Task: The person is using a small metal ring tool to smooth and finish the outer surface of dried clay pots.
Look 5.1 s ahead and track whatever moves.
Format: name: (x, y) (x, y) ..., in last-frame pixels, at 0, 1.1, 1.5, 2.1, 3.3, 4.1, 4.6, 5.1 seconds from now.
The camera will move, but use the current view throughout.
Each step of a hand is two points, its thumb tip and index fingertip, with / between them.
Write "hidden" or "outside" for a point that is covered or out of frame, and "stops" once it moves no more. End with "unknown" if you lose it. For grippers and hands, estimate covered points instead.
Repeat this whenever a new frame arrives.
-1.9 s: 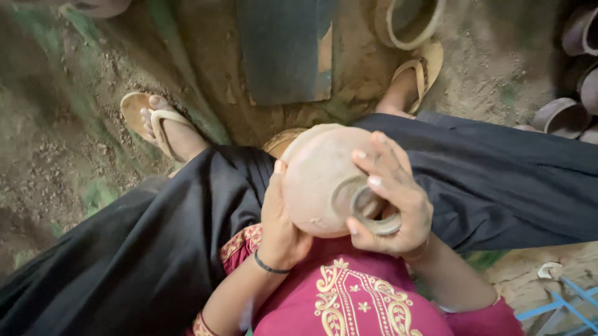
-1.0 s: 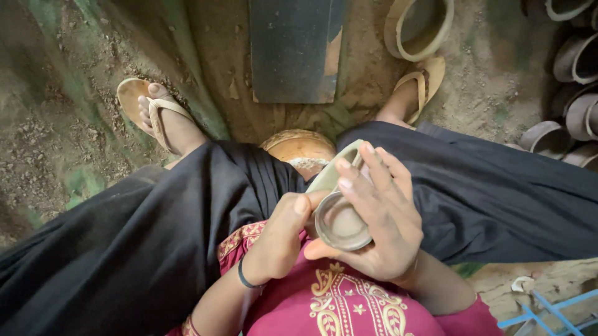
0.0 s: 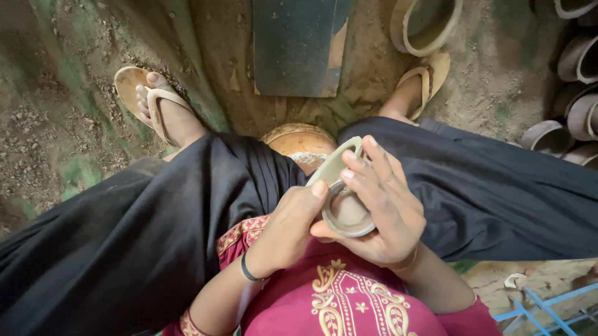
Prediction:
small pale clay pot: (340, 174) (339, 164) (348, 161) (318, 155) (325, 168) (341, 170) (327, 160) (326, 187)
metal ring tool: (349, 209) (344, 197) (347, 196) (348, 204) (335, 205) (370, 221) (349, 100) (382, 224)
left hand: (324, 200)/(331, 202) (313, 173)/(332, 199) (318, 158)/(327, 178) (290, 149)/(304, 159) (310, 148)/(322, 165) (312, 170)/(340, 160) (320, 195)/(330, 178) (318, 236)/(341, 172)
right hand: (309, 231)/(351, 174) (320, 207)/(336, 163) (326, 201)/(343, 164) (323, 208)/(353, 167) (311, 203)/(340, 167) (347, 222)/(373, 190) (361, 103)/(339, 88) (371, 248)/(370, 189)

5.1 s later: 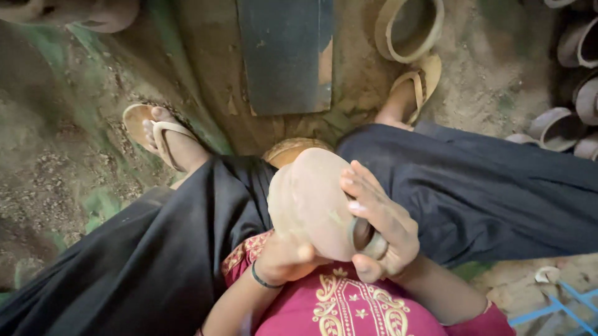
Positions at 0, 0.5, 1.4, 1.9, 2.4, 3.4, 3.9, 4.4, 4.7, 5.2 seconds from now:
small pale clay pot: (316, 203) (315, 206) (310, 207) (344, 205) (325, 192) (335, 193) (318, 191) (310, 186) (314, 180) (310, 192)
metal ring tool: (368, 237) (374, 218) (373, 260) (348, 143) (397, 204) (387, 140) (325, 234) (321, 228) (327, 224) (358, 219)
left hand: (309, 252)/(331, 185) (341, 279)/(358, 233) (326, 273)/(342, 204) (347, 270)/(349, 250) (279, 179)/(312, 160) (310, 216)/(326, 215) (294, 213)/(325, 203) (298, 207)/(323, 205) (302, 201)/(316, 209) (282, 189)/(296, 204)
right hand: (359, 262)/(355, 203) (373, 251)/(343, 182) (381, 297)/(357, 218) (379, 124)/(331, 134) (410, 248)/(394, 159) (417, 157)/(364, 121) (309, 268)/(338, 188) (293, 238)/(312, 190) (304, 233)/(318, 191) (342, 243)/(344, 199)

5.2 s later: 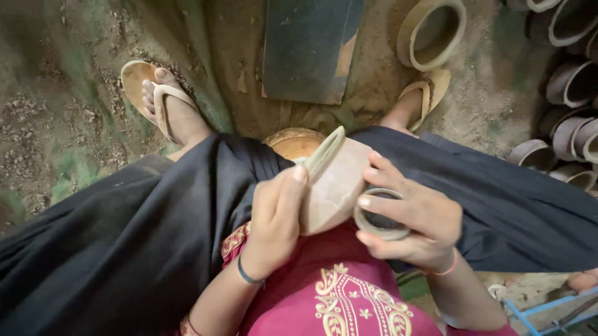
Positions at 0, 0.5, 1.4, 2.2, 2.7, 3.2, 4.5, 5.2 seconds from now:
small pale clay pot: (335, 181) (327, 168) (342, 174) (298, 164) (333, 171) (326, 165) (336, 212) (331, 189)
metal ring tool: (382, 215) (376, 223) (359, 228) (390, 205) (363, 240) (340, 219) (412, 256) (413, 242)
left hand: (307, 174)/(315, 192) (308, 198)/(320, 200) (315, 169)/(337, 178) (241, 140)/(281, 128) (275, 147)/(312, 134) (280, 154)/(314, 140) (361, 272)/(388, 244) (290, 196)/(326, 166)
right hand: (360, 237)/(373, 192) (348, 240)/(374, 184) (339, 248)/(365, 180) (351, 217)/(384, 167) (331, 253)/(370, 212) (312, 218)/(348, 178) (385, 262)/(399, 220) (402, 249)/(399, 185)

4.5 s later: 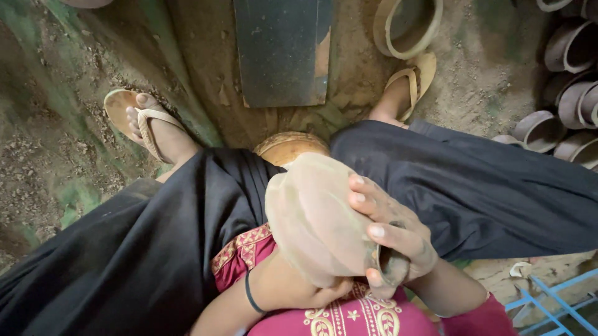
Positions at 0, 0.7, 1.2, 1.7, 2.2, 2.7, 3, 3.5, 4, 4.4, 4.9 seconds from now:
small pale clay pot: (320, 217) (314, 195) (319, 201) (335, 200) (314, 199) (311, 214) (305, 211) (317, 210) (305, 203) (302, 204) (308, 202)
metal ring tool: (391, 257) (388, 243) (384, 263) (338, 141) (375, 251) (383, 254) (363, 231) (388, 258) (370, 263) (366, 252) (369, 256)
left hand: (351, 275)/(373, 245) (271, 208)/(309, 171) (332, 262)/(350, 214) (341, 265)/(356, 236) (278, 224)/(317, 176) (347, 285)/(337, 196) (341, 280)/(357, 236) (300, 255)/(319, 181) (266, 228)/(309, 184) (324, 268)/(349, 238) (318, 251)/(351, 222)
right hand: (366, 265)/(373, 222) (378, 252)/(369, 186) (369, 288)/(370, 232) (358, 124)/(319, 125) (358, 280)/(363, 220) (381, 284)/(368, 220) (359, 267)/(347, 202) (373, 284)/(372, 223) (351, 280)/(352, 222) (349, 278)/(345, 215) (353, 276)/(356, 220)

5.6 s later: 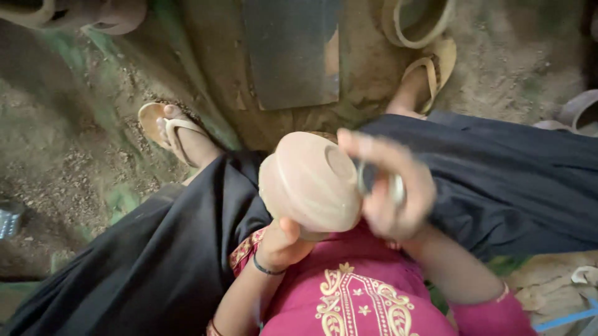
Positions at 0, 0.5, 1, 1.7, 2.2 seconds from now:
small pale clay pot: (310, 184) (306, 191) (330, 193) (325, 188) (325, 189)
metal ring tool: (381, 184) (347, 208) (401, 155) (355, 203) (356, 217)
left hand: (288, 223)/(327, 183) (336, 248)/(360, 221) (256, 193)/(317, 169) (342, 248)/(359, 217) (344, 250)/(357, 216)
right hand: (373, 191)/(364, 138) (342, 218)/(324, 172) (434, 177)/(385, 129) (347, 215)/(341, 164) (337, 235)/(339, 182)

